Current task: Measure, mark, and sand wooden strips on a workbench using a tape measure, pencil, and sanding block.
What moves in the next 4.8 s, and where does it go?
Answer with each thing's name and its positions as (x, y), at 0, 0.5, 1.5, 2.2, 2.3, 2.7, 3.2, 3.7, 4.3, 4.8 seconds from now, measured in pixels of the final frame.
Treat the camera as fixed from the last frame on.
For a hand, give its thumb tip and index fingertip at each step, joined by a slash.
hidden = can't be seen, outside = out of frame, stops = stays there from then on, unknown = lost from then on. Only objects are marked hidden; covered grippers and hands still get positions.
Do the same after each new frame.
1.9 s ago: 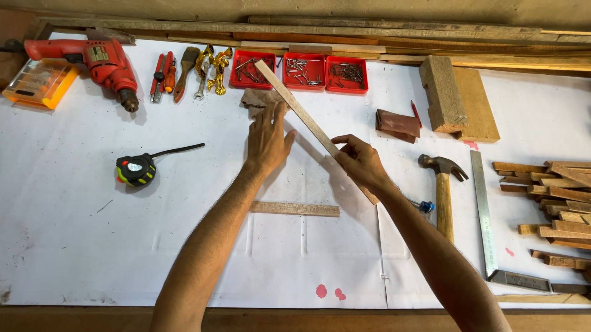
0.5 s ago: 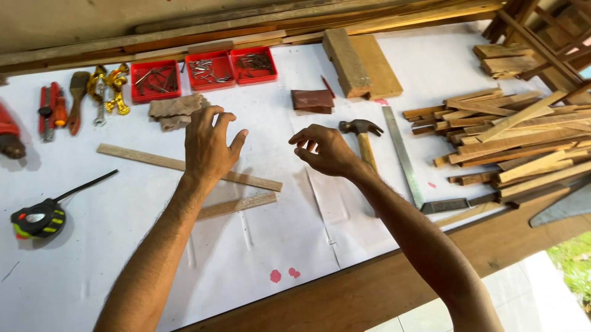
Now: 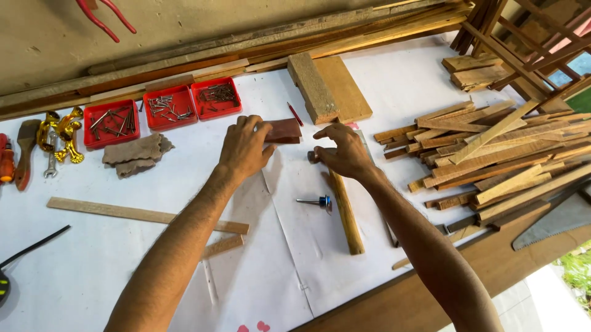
long wooden strip: (150, 216) (150, 216) (150, 216) (150, 216) (150, 216) (150, 216) (150, 216) (150, 216) (150, 216) (172, 211)
folded reddish-brown sandpaper: (282, 132) (288, 124) (158, 151) outside outside (6, 232) (129, 183) (153, 176) (105, 215) (141, 204)
left hand: (274, 149)/(267, 129) (287, 141)/(283, 119) (171, 171)/(150, 152) outside outside outside/(23, 223) (106, 219)/(32, 182) (139, 173)/(135, 176) (86, 217)/(94, 212) (126, 205)/(126, 208)
right hand: (317, 151)/(317, 138) (296, 138)/(293, 127) (178, 158)/(178, 161) (8, 311)/outside (6, 316)/outside (27, 264)/(24, 215) (158, 177)/(147, 171) (144, 176)/(155, 164) (161, 220)/(154, 207) (185, 219)/(180, 206)

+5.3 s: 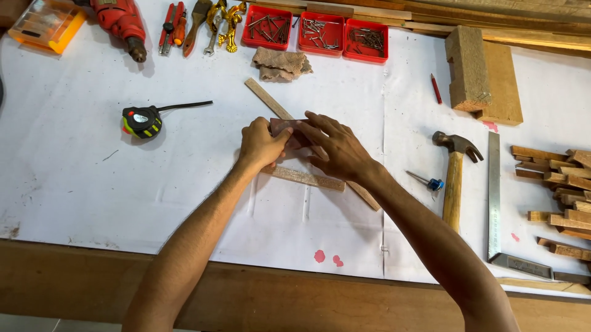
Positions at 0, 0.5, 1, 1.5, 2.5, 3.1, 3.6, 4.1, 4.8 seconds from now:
long wooden strip: (312, 145) (312, 145) (312, 145) (312, 145) (301, 131) (310, 123) stops
folded reddish-brown sandpaper: (291, 134) (293, 140) (304, 132) (303, 130) (329, 120) (330, 132) (282, 124) (318, 130) (326, 131)
left hand: (289, 130)/(278, 136) (308, 153)/(284, 121) (299, 152)/(294, 133) (293, 159)/(290, 115) (273, 132)/(275, 124) (320, 151)/(322, 132) (270, 143)/(274, 125) (303, 149)/(309, 130) (310, 147)/(316, 130)
right hand: (306, 161)/(297, 122) (310, 147)/(299, 127) (316, 151)/(303, 129) (317, 142)/(311, 131) (356, 123)/(340, 114) (344, 148)/(333, 130) (293, 140)/(281, 122) (333, 145)/(316, 127) (341, 146)/(324, 129)

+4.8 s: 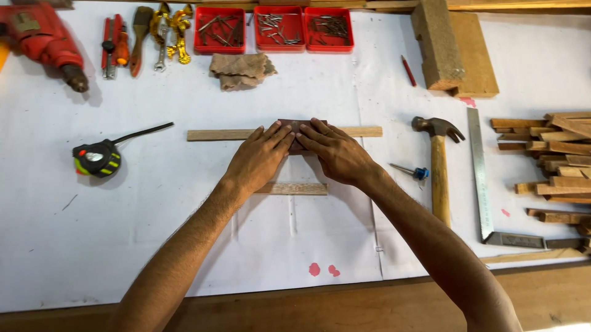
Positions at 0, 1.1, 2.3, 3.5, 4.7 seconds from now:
long wooden strip: (284, 134) (284, 134) (284, 134) (284, 134) (301, 130)
folded reddish-brown sandpaper: (301, 136) (298, 142) (465, 154) (484, 187) (484, 187)
left hand: (287, 154)/(291, 134) (288, 163)/(289, 143) (472, 147)/(465, 127) (357, 120)/(352, 108) (288, 168)/(277, 149)
right hand: (319, 148)/(298, 133) (316, 163)/(297, 143) (495, 157)/(492, 144) (386, 155)/(383, 146) (321, 109)/(312, 103)

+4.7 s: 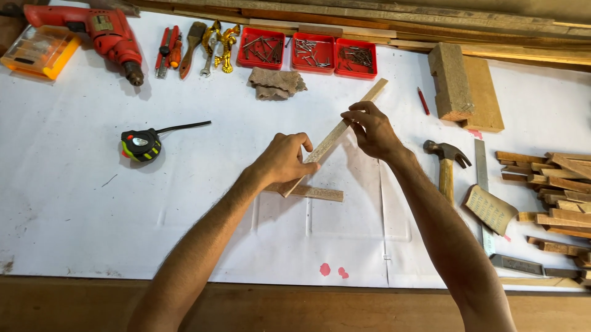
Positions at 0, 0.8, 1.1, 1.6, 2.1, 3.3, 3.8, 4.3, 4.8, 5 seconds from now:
long wooden strip: (334, 136) (377, 146) (379, 147) (375, 155) (381, 148) stops
claw hammer with wooden handle: (446, 181) (446, 181) (446, 181) (446, 181) (446, 181) (438, 196) (432, 141) (277, 134) (124, 184) (110, 189)
left hand: (317, 169)/(308, 153) (376, 195)/(377, 139) (380, 195)/(378, 138) (374, 201)/(374, 146) (410, 185)/(411, 148) (428, 153)/(426, 143) (407, 111)/(394, 101) (225, 131)/(207, 124) (51, 213)/(26, 215) (35, 217)/(12, 219)
right hand: (350, 123)/(342, 117) (384, 151)/(389, 137) (388, 150)/(390, 139) (389, 161)/(391, 149) (451, 147)/(451, 138) (443, 191)/(453, 173) (434, 150)/(443, 126) (280, 156)/(280, 129) (124, 206)/(117, 186) (103, 210)/(95, 192)

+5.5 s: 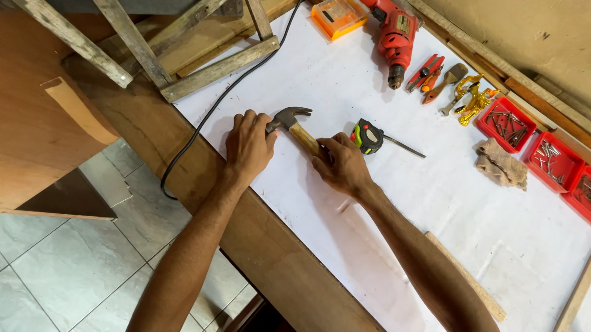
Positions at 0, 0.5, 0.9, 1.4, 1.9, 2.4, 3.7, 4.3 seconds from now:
claw hammer with wooden handle: (312, 148) (308, 162) stops
left hand: (277, 135)/(267, 125) (352, 140)/(350, 119) (515, 208)/(528, 185) outside outside outside outside outside
right hand: (316, 161)/(319, 141) (391, 165)/(403, 146) (558, 253)/(576, 246) outside outside outside outside outside

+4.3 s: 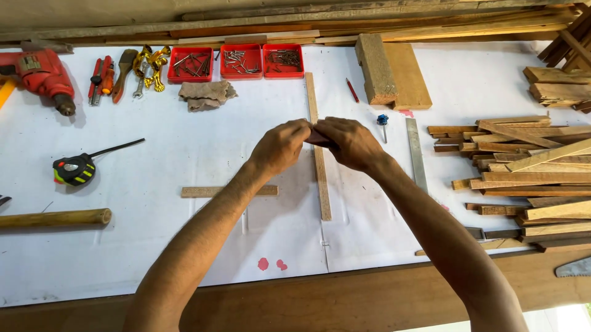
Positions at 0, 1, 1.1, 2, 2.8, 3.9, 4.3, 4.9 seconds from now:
folded reddish-brown sandpaper: (318, 137) (312, 124) (312, 118) (319, 150) (315, 118) (316, 107) (316, 123) (317, 125)
left hand: (301, 136)/(306, 135) (299, 135)/(307, 120) (297, 129)/(306, 116) (303, 162)/(312, 146) (301, 129)/(309, 114) (300, 119)/(309, 101) (300, 135)/(309, 117) (303, 136)/(311, 119)
right hand: (321, 138)/(314, 126) (324, 132)/(312, 114) (325, 126)/(313, 109) (345, 161)/(322, 145) (331, 127)/(317, 112) (332, 114)/(316, 101) (334, 131)/(316, 115) (334, 138)/(320, 116)

